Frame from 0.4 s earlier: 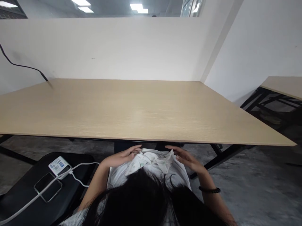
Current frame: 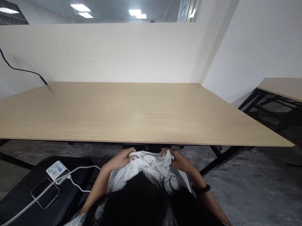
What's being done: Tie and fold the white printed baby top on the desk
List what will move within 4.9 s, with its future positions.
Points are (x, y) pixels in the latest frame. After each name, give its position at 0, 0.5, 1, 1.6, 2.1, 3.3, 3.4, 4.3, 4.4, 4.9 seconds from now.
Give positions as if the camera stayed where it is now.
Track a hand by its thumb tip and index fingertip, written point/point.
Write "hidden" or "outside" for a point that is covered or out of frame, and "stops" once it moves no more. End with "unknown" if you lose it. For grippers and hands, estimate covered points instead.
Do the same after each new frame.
white printed baby top: (149, 163) (162, 171) (155, 166) (134, 172) (142, 141) (151, 122) stops
left hand: (136, 157)/(136, 158) (115, 155)/(116, 151) (112, 141)/(109, 143) (109, 148)/(104, 153) (107, 94)/(100, 96) (149, 108)/(147, 108) (150, 107)/(148, 108) (151, 112)/(150, 110) stops
right hand: (163, 159)/(160, 157) (208, 163)/(206, 163) (215, 154)/(219, 156) (178, 196)/(173, 186) (187, 101)/(196, 111) (152, 113)/(155, 112) (154, 110)/(156, 111) stops

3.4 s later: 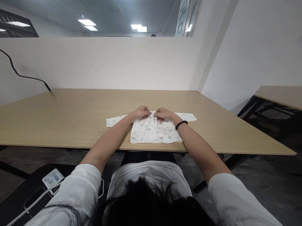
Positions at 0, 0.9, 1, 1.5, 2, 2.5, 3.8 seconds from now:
left hand: (151, 114)/(149, 115) (151, 119)/(150, 117) (152, 118)/(150, 117) (151, 118)/(149, 117) (155, 120)/(149, 121) (155, 124)/(151, 123) (153, 124)/(150, 123)
right hand: (154, 118)/(157, 118) (153, 117)/(153, 118) (153, 117)/(153, 118) (154, 117)/(155, 118) (154, 123)/(159, 122) (156, 123)/(157, 123) (157, 121)/(159, 120)

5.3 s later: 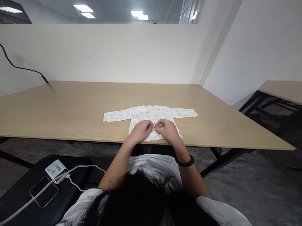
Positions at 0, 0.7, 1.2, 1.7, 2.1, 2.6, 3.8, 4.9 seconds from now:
white printed baby top: (153, 121) (152, 121) (153, 128) (151, 125) (148, 105) (148, 122) (148, 119) (149, 126)
left hand: (152, 126)/(152, 130) (150, 129)/(151, 127) (132, 128)/(133, 122) (108, 106)/(106, 106) (91, 103)/(89, 102) (102, 122)/(93, 126) (131, 117)/(128, 110) (125, 127)/(125, 125)
right hand: (156, 129)/(156, 128) (157, 126)/(156, 126) (177, 125)/(173, 119) (192, 106)/(192, 107) (206, 107)/(205, 106) (199, 125)/(203, 128) (169, 116)/(169, 111) (174, 128)/(171, 128)

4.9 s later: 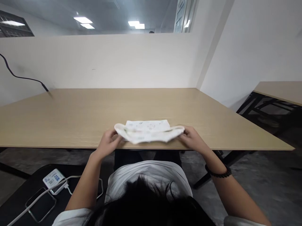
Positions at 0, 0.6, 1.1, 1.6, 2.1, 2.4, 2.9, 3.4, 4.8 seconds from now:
white printed baby top: (149, 131) (147, 129) (147, 130) (147, 130) (147, 130) (147, 130) (147, 130) (147, 131) (147, 177)
left hand: (125, 133)/(125, 131) (128, 129)/(129, 129) (152, 146)/(146, 128) (137, 149)/(131, 134) (145, 132)/(148, 132) (144, 132)/(148, 132) (144, 132)/(147, 128) (145, 132)/(149, 130) (131, 188)/(129, 192)
right hand: (173, 132)/(170, 132) (170, 132)/(168, 131) (151, 142)/(152, 128) (164, 138)/(163, 132) (151, 134)/(149, 134) (151, 135)/(147, 133) (153, 129)/(149, 128) (153, 128)/(150, 129) (177, 188)/(159, 172)

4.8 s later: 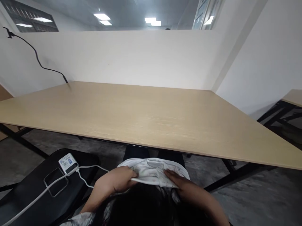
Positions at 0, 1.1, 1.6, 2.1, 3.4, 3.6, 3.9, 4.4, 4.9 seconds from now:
white printed baby top: (152, 174) (161, 174) (158, 170) (166, 177) (170, 177) (170, 177) (168, 176) (163, 175) (160, 174)
left hand: (135, 182)/(133, 186) (160, 167)/(159, 169) (155, 162)/(153, 167) (151, 167)/(160, 167) (160, 176)/(159, 174) (159, 171)/(159, 170) (158, 167)/(159, 169) (155, 171)/(157, 176) (158, 179)/(159, 176)
right hand: (181, 191)/(164, 172) (172, 164)/(171, 163) (166, 175)/(164, 168) (166, 167)/(166, 168) (173, 162)/(174, 164) (174, 165)/(172, 164) (174, 170)/(169, 164) (163, 180)/(160, 184) (163, 177)/(161, 178)

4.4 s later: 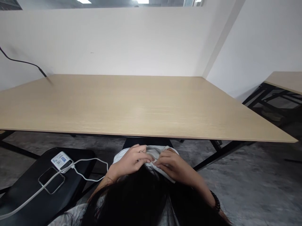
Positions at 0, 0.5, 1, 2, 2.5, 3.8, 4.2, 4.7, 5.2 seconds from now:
white printed baby top: (156, 161) (153, 160) (156, 160) (153, 163) (151, 147) (150, 113) stops
left hand: (149, 158)/(152, 162) (152, 165)/(153, 162) (151, 176)/(153, 167) (137, 145)/(134, 149) (119, 125)/(116, 129) (148, 103)/(146, 104) (149, 100)/(148, 100) (152, 102)/(150, 102) (152, 102)/(150, 101)
right hand: (157, 165)/(155, 169) (157, 162)/(155, 164) (167, 177)/(162, 175) (161, 158)/(159, 157) (189, 139)/(189, 137) (147, 109)/(155, 106) (155, 104)/(155, 102) (152, 101)/(152, 102) (153, 104)/(152, 102)

